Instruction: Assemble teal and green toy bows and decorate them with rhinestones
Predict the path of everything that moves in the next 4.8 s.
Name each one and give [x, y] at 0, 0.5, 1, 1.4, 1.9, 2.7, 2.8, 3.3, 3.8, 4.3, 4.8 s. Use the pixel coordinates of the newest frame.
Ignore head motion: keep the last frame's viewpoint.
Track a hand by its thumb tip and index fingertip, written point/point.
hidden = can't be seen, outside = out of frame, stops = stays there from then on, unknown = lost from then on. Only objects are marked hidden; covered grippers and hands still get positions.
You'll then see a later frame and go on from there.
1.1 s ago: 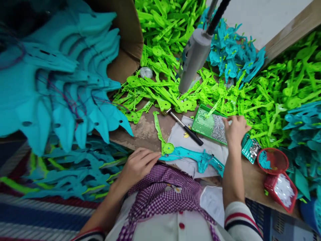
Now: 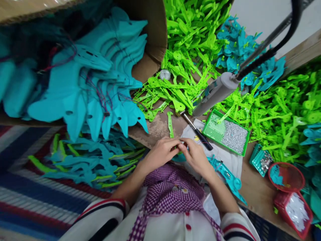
green bow limb base piece: [171, 129] [171, 127] [171, 126] [172, 126] [172, 126] [172, 127] [172, 127] [171, 125] [170, 129] [171, 131] [173, 137]
left hand: [181, 147]/[183, 148] [173, 142]/[175, 133] [175, 142]/[177, 139] [176, 142]/[177, 139] [176, 142]/[177, 139] [176, 142]/[177, 139] [176, 142]/[177, 139] [176, 142]/[177, 140] [164, 134]/[169, 129] [170, 122]/[173, 123] [170, 123]/[172, 123]
right hand: [180, 145]/[178, 139] [179, 132]/[179, 134] [172, 123]/[173, 126] [172, 122]/[172, 123] [172, 121]/[173, 123] [170, 119]/[173, 123] [170, 120]/[173, 123] [176, 125]/[176, 126] [170, 127]/[169, 126] [172, 130]/[170, 127] [176, 133]/[174, 133]

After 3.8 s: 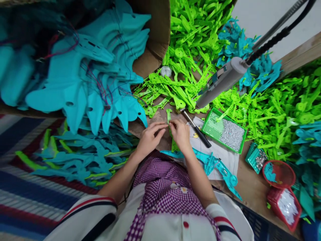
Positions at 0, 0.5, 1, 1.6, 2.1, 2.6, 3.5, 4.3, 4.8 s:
green bow limb base piece: [170, 126] [171, 128] [173, 134] [173, 135] [172, 134] [172, 134] [172, 133] [172, 132] [171, 131]
left hand: [165, 130]/[169, 126] [170, 119]/[173, 120] [170, 119]/[172, 120] [170, 120]/[171, 121] [170, 120]/[170, 121] [171, 120]/[171, 121] [170, 120]/[170, 121] [172, 122]/[174, 119] [173, 132]/[173, 126]
right hand: [171, 124]/[169, 123] [172, 126]/[170, 124] [177, 130]/[174, 130] [175, 132]/[174, 133] [173, 134]/[176, 136] [172, 135]/[176, 136] [174, 135]/[176, 135] [176, 145]/[176, 146] [175, 145]/[175, 145]

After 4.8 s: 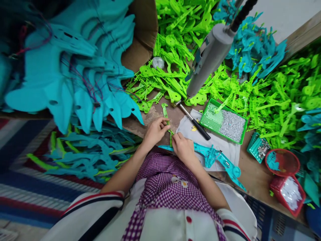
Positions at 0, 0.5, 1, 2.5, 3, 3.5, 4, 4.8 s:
teal toy bow body: [209, 155] [209, 155] [209, 155] [216, 152] [216, 152] [215, 152] [216, 153] [221, 154]
left hand: [170, 126]/[169, 121] [172, 130]/[171, 126] [171, 131]/[171, 126] [181, 143]/[188, 142] [180, 144]/[187, 146] stops
right hand: [172, 139]/[173, 140] [174, 138]/[173, 136] [178, 142]/[175, 138] [191, 147]/[188, 142] [192, 146]/[189, 140] [193, 143]/[190, 140] [192, 144]/[191, 142] [202, 146]/[200, 141]

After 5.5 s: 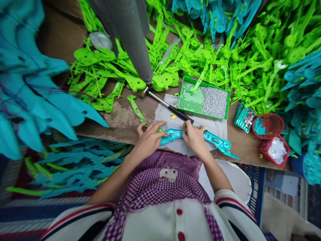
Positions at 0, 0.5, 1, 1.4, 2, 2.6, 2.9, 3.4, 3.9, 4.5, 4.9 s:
teal toy bow body: [205, 137] [192, 136] [196, 139] stops
green bow limb base piece: [138, 113] [139, 114] [140, 120] [138, 115] [138, 115] [140, 114] [140, 114] [140, 114] [145, 120] stops
left hand: [162, 136]/[169, 138] [162, 136]/[169, 137] [136, 119]/[128, 112] [139, 115]/[134, 108] [137, 114]/[137, 112] [136, 111]/[137, 109] [136, 113]/[138, 110] [138, 113]/[137, 110] [138, 118]/[134, 113] [136, 122]/[127, 116] [189, 84]/[194, 87]
right hand: [187, 132]/[183, 128] [187, 133]/[186, 129] [146, 116]/[142, 116] [150, 132]/[142, 122] [151, 133]/[143, 122] [152, 133]/[144, 122] [152, 133]/[145, 122] [152, 133]/[144, 122] [168, 124]/[163, 120] [181, 98]/[176, 93] [190, 119]/[186, 112]

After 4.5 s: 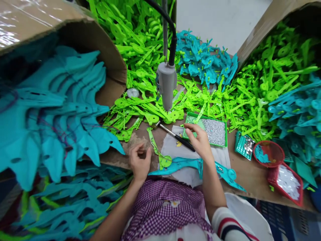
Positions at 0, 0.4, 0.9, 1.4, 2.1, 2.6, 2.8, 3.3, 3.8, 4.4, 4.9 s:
green bow limb base piece: [156, 148] [156, 148] [156, 148] [156, 148] [156, 148] [157, 151] [157, 150] [155, 153] [154, 152] [152, 152] [145, 152]
clear plastic blade insert: [178, 95] [178, 95] [183, 90] [189, 83] [146, 156] [148, 151] [150, 150] [151, 153] [151, 154] [152, 158] [148, 154]
left hand: [149, 151]/[143, 145] [192, 121]/[196, 122] [182, 98]/[182, 94] [185, 91]/[184, 83] [155, 167]/[146, 155] [153, 155]/[147, 146] [153, 155]/[149, 146] [155, 159]/[143, 143] [147, 144]/[142, 135] [148, 143]/[146, 135] [131, 140]/[132, 136]
right hand: [187, 131]/[183, 127] [194, 147]/[191, 141] [203, 153]/[199, 150] [201, 163]/[196, 160] [181, 155]/[177, 150] [173, 159]/[170, 156] [172, 160]/[170, 156] [171, 161]/[168, 158] [171, 161]/[168, 159] [171, 161]/[168, 160] [175, 162]/[170, 157]

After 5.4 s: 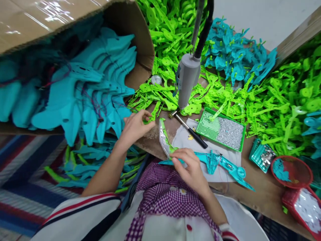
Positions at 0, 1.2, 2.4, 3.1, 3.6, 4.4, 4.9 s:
clear plastic blade insert: [163, 139] [163, 139] [164, 145] [164, 148] [161, 147] [161, 152] [158, 140]
green bow limb cover piece: hidden [171, 147] [168, 142] [168, 141] [166, 141] [168, 144] [166, 140]
right hand: [175, 157]/[169, 154] [178, 158]/[176, 152] [175, 158]/[172, 150] [177, 164]/[169, 156] [172, 165]/[163, 161] [175, 162]/[171, 154] [175, 162]/[171, 154]

